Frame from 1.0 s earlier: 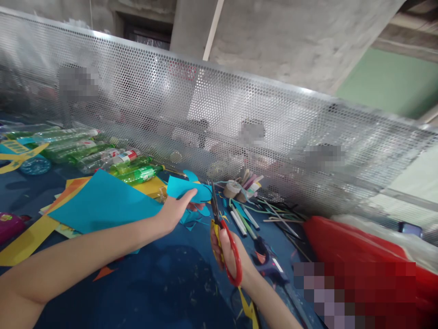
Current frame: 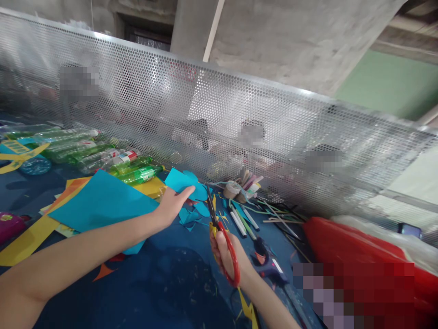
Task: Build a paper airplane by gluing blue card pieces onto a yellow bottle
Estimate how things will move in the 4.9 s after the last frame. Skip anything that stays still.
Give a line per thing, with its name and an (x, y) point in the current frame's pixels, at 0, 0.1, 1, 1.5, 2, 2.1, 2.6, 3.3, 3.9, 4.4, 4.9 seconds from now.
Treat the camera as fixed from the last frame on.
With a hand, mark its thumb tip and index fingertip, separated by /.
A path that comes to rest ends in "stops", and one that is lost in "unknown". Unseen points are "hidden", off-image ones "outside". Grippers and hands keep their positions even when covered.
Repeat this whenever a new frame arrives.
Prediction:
red and yellow scissors: (218, 231) (218, 231) (216, 232) (216, 233) (216, 232) (216, 232) (216, 232) (235, 218) (250, 221) (232, 229) (214, 237)
small blue card piece: (186, 185) (186, 185) (185, 180) (191, 184) (193, 185) (193, 185) (193, 185) (206, 208) (209, 231) (201, 202) (195, 192)
left hand: (195, 186)/(196, 189) (195, 186)/(195, 189) (195, 182)/(193, 194) (199, 188)/(200, 196) (201, 190)/(200, 199) (201, 190)/(199, 200) (200, 191)/(199, 200) (211, 215)/(210, 220) (208, 239)/(210, 233) (204, 195)/(205, 199) (194, 185)/(196, 189)
right hand: (214, 228)/(216, 247) (214, 228)/(216, 247) (212, 229)/(216, 248) (212, 230)/(210, 251) (213, 229)/(213, 253) (213, 228)/(215, 250) (211, 228)/(213, 245) (211, 228)/(224, 231) (228, 217)/(238, 222) unknown

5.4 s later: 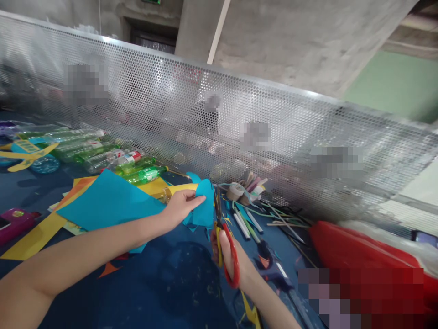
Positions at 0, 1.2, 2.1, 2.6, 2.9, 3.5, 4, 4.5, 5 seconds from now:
red and yellow scissors: (222, 232) (224, 235) (223, 232) (247, 222) (254, 226) (251, 225) (257, 226) (237, 226) (235, 229)
small blue card piece: (204, 203) (208, 207) (208, 207) (215, 211) (218, 212) (215, 217) (214, 226) (206, 201) (204, 195)
left hand: (207, 196)/(206, 203) (213, 201)/(212, 207) (212, 202)/(211, 208) (212, 211)/(212, 211) (206, 207)/(209, 210) (210, 210)/(208, 206) (215, 226)/(213, 228) (206, 201)/(207, 205) (202, 196)/(203, 198)
right hand: (218, 230)/(210, 241) (216, 229)/(214, 245) (215, 230)/(220, 248) (222, 225)/(234, 227) (230, 222)/(239, 224) (229, 224)/(237, 225) (233, 218)/(239, 223) (235, 218)/(226, 228) (231, 218)/(226, 235)

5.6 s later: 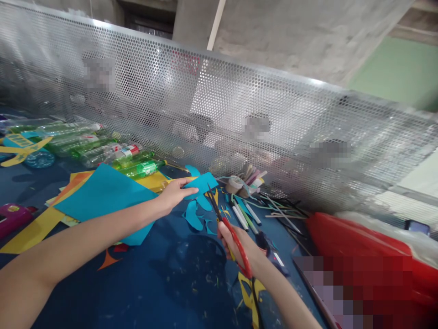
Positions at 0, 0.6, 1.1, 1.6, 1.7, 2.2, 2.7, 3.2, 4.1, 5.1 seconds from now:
red and yellow scissors: (224, 227) (224, 226) (223, 226) (224, 225) (220, 229) (218, 232) (225, 223) (223, 225) stops
small blue card piece: (201, 186) (205, 191) (205, 191) (201, 185) (203, 185) (202, 185) (208, 187) (207, 193) stops
left hand: (201, 190)/(202, 182) (204, 195)/(204, 192) (204, 196)/(205, 194) (205, 187)/(208, 190) (205, 187)/(207, 192) stops
right hand: (218, 224)/(219, 240) (217, 223)/(218, 241) (216, 224)/(219, 242) (222, 216)/(213, 233) (218, 220)/(208, 234) (213, 226)/(205, 236) (222, 220)/(211, 230) (218, 223)/(213, 236) stops

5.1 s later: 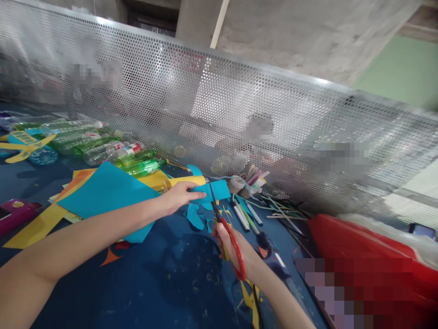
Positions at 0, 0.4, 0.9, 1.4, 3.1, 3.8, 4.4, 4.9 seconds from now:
red and yellow scissors: (222, 227) (222, 226) (222, 227) (222, 227) (235, 223) (222, 227) stops
left hand: (208, 195)/(207, 193) (208, 195)/(206, 194) (208, 195)/(206, 195) (208, 195)/(207, 195) (206, 195)/(205, 191) (206, 188)/(205, 183) (208, 192)/(205, 188) (208, 192)/(205, 190)
right hand: (217, 223)/(213, 238) (217, 222)/(216, 239) (217, 223)/(215, 239) (217, 222)/(216, 238) (240, 208)/(229, 233) (219, 221)/(211, 235) (218, 221)/(212, 236) (219, 220)/(216, 239)

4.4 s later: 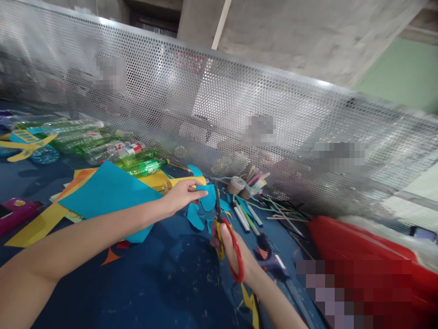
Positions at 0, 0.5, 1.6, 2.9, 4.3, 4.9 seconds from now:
red and yellow scissors: (222, 228) (223, 228) (223, 228) (236, 220) (222, 226) (222, 227)
left hand: (209, 193)/(206, 189) (209, 193)/(206, 190) (207, 193)/(206, 191) (213, 200)/(212, 198) (208, 191)/(208, 186) (208, 191)/(209, 187)
right hand: (218, 222)/(213, 236) (220, 221)/(216, 240) (216, 222)/(218, 239) (233, 212)/(224, 227) (219, 224)/(211, 235) (220, 222)/(217, 240)

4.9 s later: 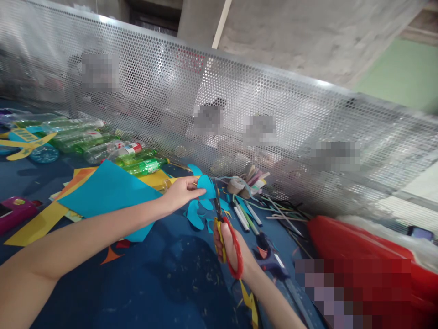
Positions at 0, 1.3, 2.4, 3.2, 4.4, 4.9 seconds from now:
red and yellow scissors: (222, 226) (222, 226) (223, 225) (223, 226) (242, 228) (242, 228)
small blue card piece: (206, 187) (205, 189) (207, 194) (208, 195) (203, 212) (206, 231)
left hand: (208, 191)/(209, 187) (207, 192)/(209, 188) (208, 199)/(210, 194) (210, 200)/(211, 196) (204, 219)/(203, 215) (206, 228)/(195, 233)
right hand: (220, 222)/(217, 239) (218, 223)/(218, 242) (221, 221)/(216, 243) (219, 222)/(217, 237) (202, 227)/(202, 223) (211, 229)/(214, 230)

